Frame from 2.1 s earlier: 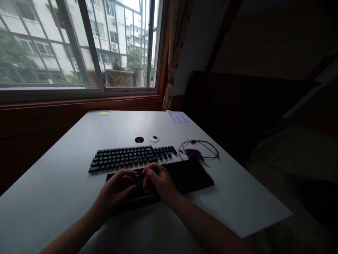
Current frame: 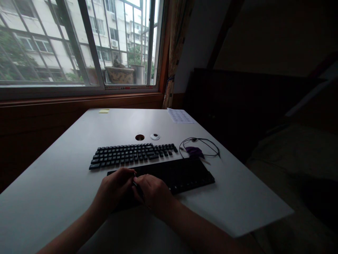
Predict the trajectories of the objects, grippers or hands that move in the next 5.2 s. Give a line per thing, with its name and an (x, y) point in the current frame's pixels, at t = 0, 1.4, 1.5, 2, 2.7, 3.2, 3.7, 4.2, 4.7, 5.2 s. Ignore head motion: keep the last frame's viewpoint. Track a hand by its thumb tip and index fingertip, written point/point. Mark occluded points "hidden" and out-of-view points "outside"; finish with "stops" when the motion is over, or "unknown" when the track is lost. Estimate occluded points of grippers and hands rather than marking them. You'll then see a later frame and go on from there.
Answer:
wire keycap puller: (139, 190) (149, 194) (148, 194) (171, 160) (180, 157) (183, 159) (182, 160) (177, 159) (176, 159) (183, 159)
black keycap: (134, 178) (136, 174) (136, 175) (163, 156) (175, 155) stops
left hand: (132, 179)/(134, 175) (133, 174)/(132, 177) (134, 177)/(133, 179) (133, 178)/(136, 177) (138, 187)/(142, 188) stops
right hand: (136, 188)/(133, 184) (141, 182)/(140, 176) (140, 184)/(139, 176) (166, 160)/(163, 157) (179, 157)/(176, 156) (180, 158)/(176, 155) (179, 158)/(176, 155) (174, 157)/(171, 152) (173, 158)/(170, 153) (180, 157)/(176, 154)

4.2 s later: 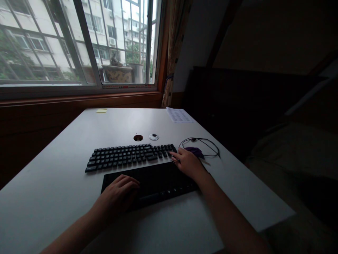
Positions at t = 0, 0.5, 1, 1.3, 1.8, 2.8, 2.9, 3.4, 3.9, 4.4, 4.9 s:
wire keycap puller: (177, 160) (175, 160) (182, 160) (182, 160) (179, 159) (179, 160) (178, 160) (208, 150) (236, 181) (228, 174) (228, 177)
right hand: (174, 158)/(171, 153) (172, 159)/(169, 154) (179, 158)/(175, 154) (178, 159)/(175, 156) (177, 157)/(174, 154) (176, 158)/(173, 154) (176, 157)/(173, 154) (202, 146)/(197, 152) (222, 175)/(225, 178) (218, 167)/(217, 176) (217, 168)/(216, 177)

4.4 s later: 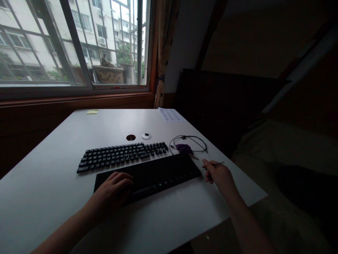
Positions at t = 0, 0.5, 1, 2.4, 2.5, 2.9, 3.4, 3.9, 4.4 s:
wire keycap puller: (212, 166) (212, 168) (203, 160) (203, 158) (202, 158) (207, 161) (198, 156) (205, 163) (202, 159)
left hand: (130, 189)/(134, 187) (128, 191)/(133, 187) (128, 191)/(133, 188) (131, 193)/(134, 184) (131, 195)/(135, 184) stops
right hand: (204, 160)/(204, 168) (203, 161)/(203, 170) (192, 156)/(198, 167) (191, 157)/(199, 167) (192, 157)/(199, 167) (195, 160)/(201, 169) (187, 157)/(197, 164) (194, 159)/(201, 169) (192, 158)/(200, 167)

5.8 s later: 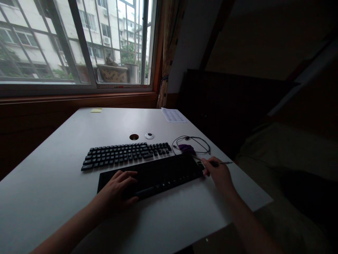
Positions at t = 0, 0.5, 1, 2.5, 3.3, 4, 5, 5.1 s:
black keyboard base: (152, 177) (152, 179) (152, 180) (154, 184) (154, 184) (154, 184) (155, 187) (155, 186)
wire keycap puller: (214, 164) (173, 162) (157, 167) (150, 173) (154, 186) hidden (178, 153) (178, 153)
black keycap: (201, 167) (156, 167) (140, 177) (129, 176) (135, 175) (152, 167) (174, 155) (174, 155)
left hand: (134, 196)/(137, 185) (134, 192)/(138, 184) (134, 196)/(140, 186) (134, 190)/(133, 181) (133, 187)/(133, 173) (131, 186)/(136, 176) (132, 191)/(140, 180) (132, 191)/(140, 180)
right hand: (203, 159)/(206, 167) (165, 157)/(165, 165) (148, 163)/(149, 172) (144, 173)/(144, 176) (138, 193)/(138, 175) (153, 175)/(151, 164) (176, 157)/(172, 152) (177, 157)/(173, 151)

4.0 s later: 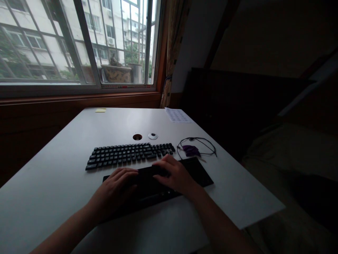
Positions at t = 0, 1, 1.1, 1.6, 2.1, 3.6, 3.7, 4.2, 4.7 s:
wire keycap puller: hidden (182, 154) (182, 154) (181, 156) (181, 157) (175, 154) stops
black keycap: (156, 169) (177, 156) (177, 156) (177, 155) (176, 155) hidden hidden hidden hidden
left hand: (135, 187)/(139, 177) (135, 192)/(143, 181) stops
right hand: (156, 177)/(154, 165) (180, 158)/(176, 153) (181, 158)/(177, 152) (181, 158)/(176, 156) (181, 157)/(175, 155) (173, 154)/(171, 151) stops

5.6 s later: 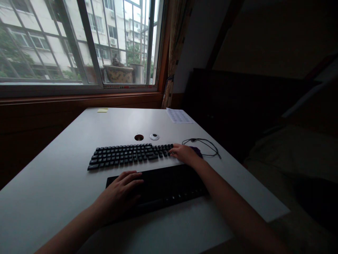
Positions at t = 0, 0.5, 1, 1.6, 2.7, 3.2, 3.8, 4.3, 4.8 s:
wire keycap puller: (174, 155) (173, 155) (174, 155) (172, 157) (172, 156) (162, 161) (157, 164) (156, 161) (150, 161)
right hand: (172, 155)/(169, 154) (171, 155)/(169, 153) (171, 156)/(169, 154) (169, 157)/(166, 155) (169, 156)/(165, 154) (159, 160)/(156, 158) (156, 164)/(152, 159) (155, 160)/(151, 155) (150, 160)/(148, 156)

